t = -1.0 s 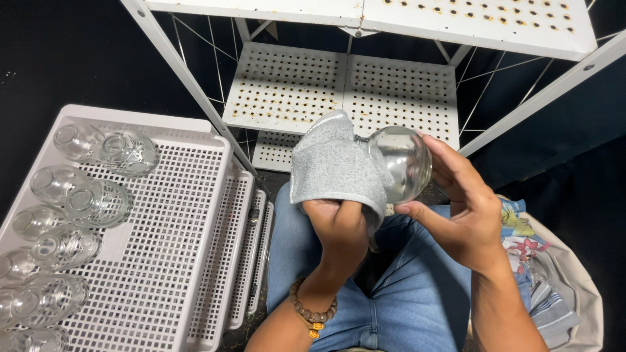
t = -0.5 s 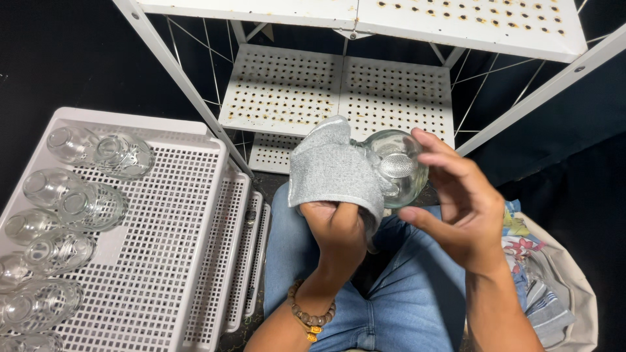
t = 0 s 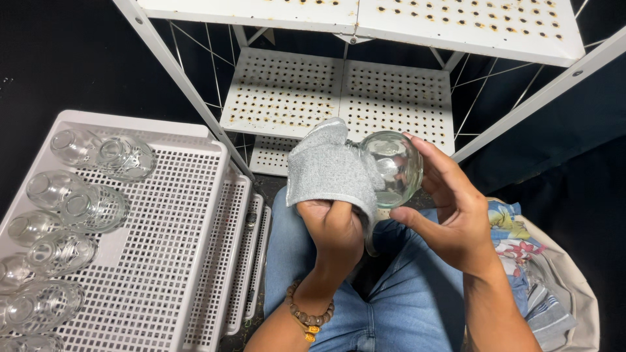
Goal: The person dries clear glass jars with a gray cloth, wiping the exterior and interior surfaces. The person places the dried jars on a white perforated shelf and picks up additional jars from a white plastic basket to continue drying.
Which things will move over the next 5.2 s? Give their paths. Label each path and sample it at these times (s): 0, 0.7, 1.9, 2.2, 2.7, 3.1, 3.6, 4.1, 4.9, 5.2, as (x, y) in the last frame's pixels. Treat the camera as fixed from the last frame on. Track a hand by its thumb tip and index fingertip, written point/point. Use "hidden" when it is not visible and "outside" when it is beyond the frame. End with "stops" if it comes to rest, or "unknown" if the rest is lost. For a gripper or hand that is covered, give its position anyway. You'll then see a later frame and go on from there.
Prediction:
round clear glass jar: (389, 169) (390, 177) (393, 178) (394, 180) (393, 178) (391, 179) (400, 181) (400, 179) (397, 182) (394, 182)
left hand: (355, 189)/(337, 153) (353, 187)/(345, 154) (355, 187)/(345, 158) (357, 197)/(335, 162) (352, 198)/(344, 174) (351, 195)/(340, 168) (359, 192)/(347, 162) (358, 190)/(347, 167) (362, 190)/(347, 163) (361, 189)/(349, 168)
right hand: (395, 223)/(418, 149) (385, 225)/(400, 165) (389, 228)/(417, 154) (395, 238)/(420, 167) (389, 233)/(423, 159) (392, 227)/(416, 160) (390, 234)/(425, 171) (396, 228)/(423, 159) (404, 222)/(413, 173) (396, 222)/(408, 158)

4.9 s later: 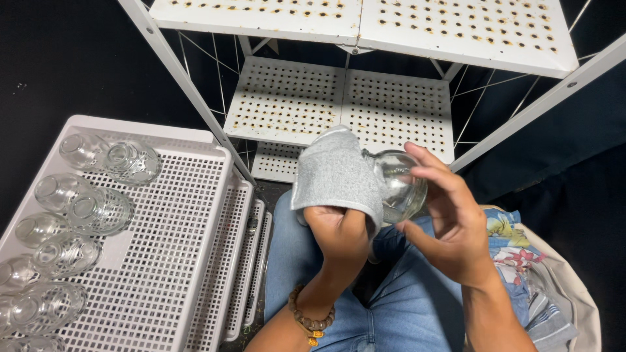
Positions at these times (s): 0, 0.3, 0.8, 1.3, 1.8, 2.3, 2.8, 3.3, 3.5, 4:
round clear glass jar: (397, 187) (394, 187) (398, 183) (426, 207) (409, 202) (509, 210) (617, 219) outside (612, 264) (518, 155)
gray cloth: (335, 178) (332, 176) (333, 177) (359, 181) (361, 186) (440, 169) (530, 203) (508, 316) (484, 318) outside
left hand: (363, 194)/(349, 167) (362, 193)/(351, 173) (362, 201)/(344, 173) (400, 223)/(380, 181) (366, 197)/(368, 173) (451, 207)/(433, 198) (547, 207)/(543, 186) (616, 280)/(614, 279) (554, 292)/(573, 277) (522, 184)/(496, 130)
right hand: (404, 226)/(413, 177) (396, 226)/(408, 163) (389, 234)/(419, 166) (424, 249)/(411, 177) (400, 248)/(429, 172) (489, 206)/(465, 168) (570, 237)/outside outside outside/(614, 236) (499, 179)/(553, 139)

